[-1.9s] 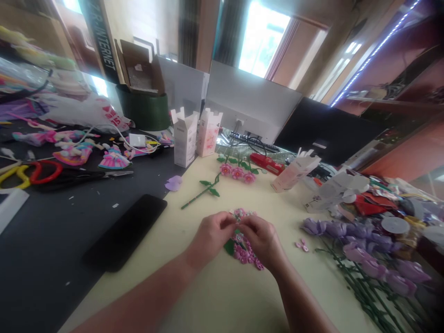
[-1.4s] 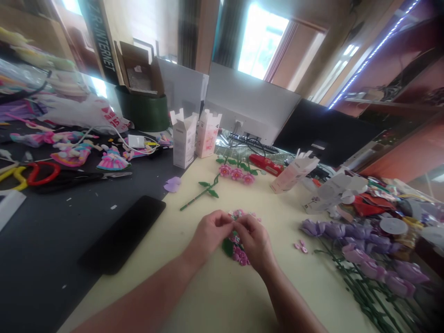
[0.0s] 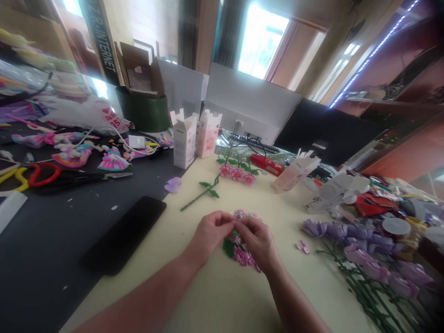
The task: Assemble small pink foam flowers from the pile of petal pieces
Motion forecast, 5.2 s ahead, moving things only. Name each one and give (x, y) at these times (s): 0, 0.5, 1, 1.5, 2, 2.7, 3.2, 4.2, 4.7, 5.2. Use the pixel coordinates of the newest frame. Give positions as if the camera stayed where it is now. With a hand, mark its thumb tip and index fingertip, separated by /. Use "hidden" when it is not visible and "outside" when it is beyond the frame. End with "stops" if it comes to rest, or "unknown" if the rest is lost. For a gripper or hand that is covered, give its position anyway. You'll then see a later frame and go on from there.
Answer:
left hand: (239, 224)/(237, 221) (238, 225)/(236, 222) (239, 225)/(237, 224) (239, 223)/(237, 222) (242, 226)/(243, 224) (233, 216)/(232, 214) stops
right hand: (236, 223)/(234, 228) (236, 225)/(234, 230) (235, 224)/(237, 232) (237, 221)/(235, 229) (246, 226)/(240, 230) (265, 223)/(261, 227) (258, 231)/(257, 234) (251, 224)/(253, 226) (255, 219)/(252, 221) (267, 227)/(263, 229)

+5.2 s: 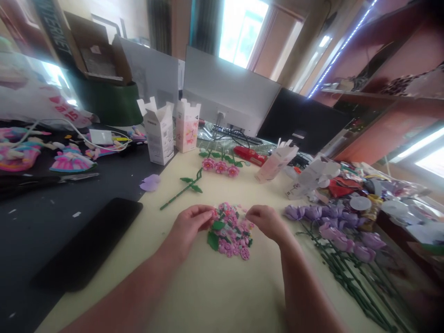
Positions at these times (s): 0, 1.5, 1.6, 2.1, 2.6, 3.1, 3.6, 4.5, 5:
small pink petal piece: (214, 212) (217, 213) (216, 213) (215, 214) (215, 214) (217, 215) (217, 217) (222, 211) (286, 218)
left hand: (214, 213)/(213, 211) (214, 214)/(214, 211) (215, 214)/(215, 212) (214, 214)/(214, 213) (216, 215)/(216, 214) (217, 217)/(218, 215) (219, 219)/(221, 216) stops
right hand: (250, 217)/(247, 221) (224, 216)/(223, 217) (223, 217)/(222, 218) (218, 219)/(218, 217) (217, 219)/(219, 219) (217, 218)/(222, 222) (219, 219)/(223, 221) (225, 217)/(221, 210) (291, 223)/(289, 224)

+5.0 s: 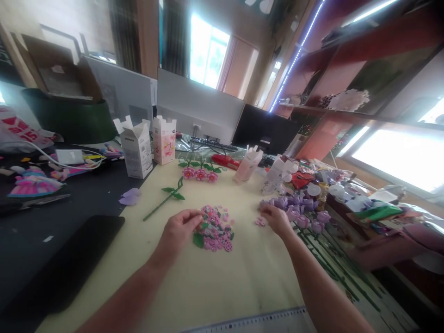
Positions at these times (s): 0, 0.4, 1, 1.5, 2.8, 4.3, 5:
small pink petal piece: (260, 211) (260, 213) (261, 217) (261, 220) hidden (261, 222) (261, 222)
left hand: (203, 217)/(203, 215) (207, 215)/(208, 213) (199, 219)/(199, 217) (197, 218)/(196, 216) (182, 217)/(178, 228) (176, 215)/(174, 211) (178, 209)/(177, 208)
right hand: (264, 214)/(262, 215) (259, 218)/(255, 221) (257, 221)/(255, 215) (269, 224)/(261, 216) (248, 223)/(256, 235) (209, 221)/(199, 223) (235, 188)/(234, 190)

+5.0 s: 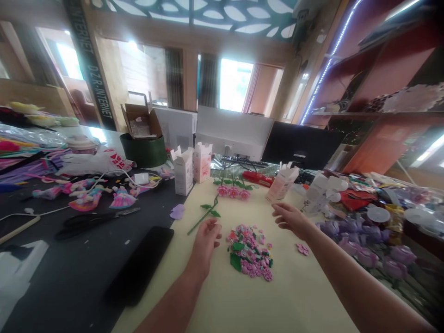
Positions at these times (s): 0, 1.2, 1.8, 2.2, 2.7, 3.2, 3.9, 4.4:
left hand: (219, 224)/(217, 222) (213, 228)/(210, 222) (217, 223)/(215, 221) (219, 223)/(216, 221) (219, 224)/(215, 220) (227, 233)/(229, 228) (226, 236)/(230, 230) (227, 237)/(231, 229)
right hand: (272, 206)/(270, 208) (262, 280)/(238, 280) (280, 224)/(276, 229) (263, 224)/(272, 217) (308, 203)/(309, 202) (275, 221)/(270, 218) stops

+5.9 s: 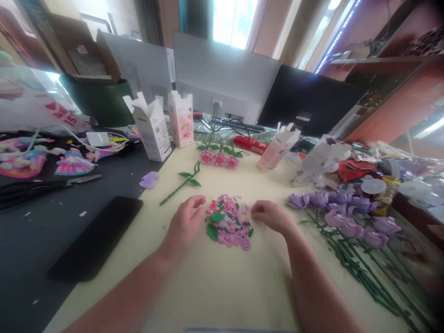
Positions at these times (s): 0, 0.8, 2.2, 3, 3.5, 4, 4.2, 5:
small coral-pink flower piece: (207, 205) (229, 208) (218, 208) (226, 210) (226, 208) (227, 211) (225, 210) (224, 208)
left hand: (202, 209)/(204, 200) (227, 213)/(230, 209) (219, 210)/(222, 213) (224, 211)/(225, 210) stops
right hand: (256, 216)/(254, 217) (239, 210)/(239, 209) (243, 219)/(241, 222) (229, 215)/(233, 216) (229, 211)/(232, 212) (228, 214)/(232, 213) (229, 212)/(224, 209) (229, 212)/(227, 210)

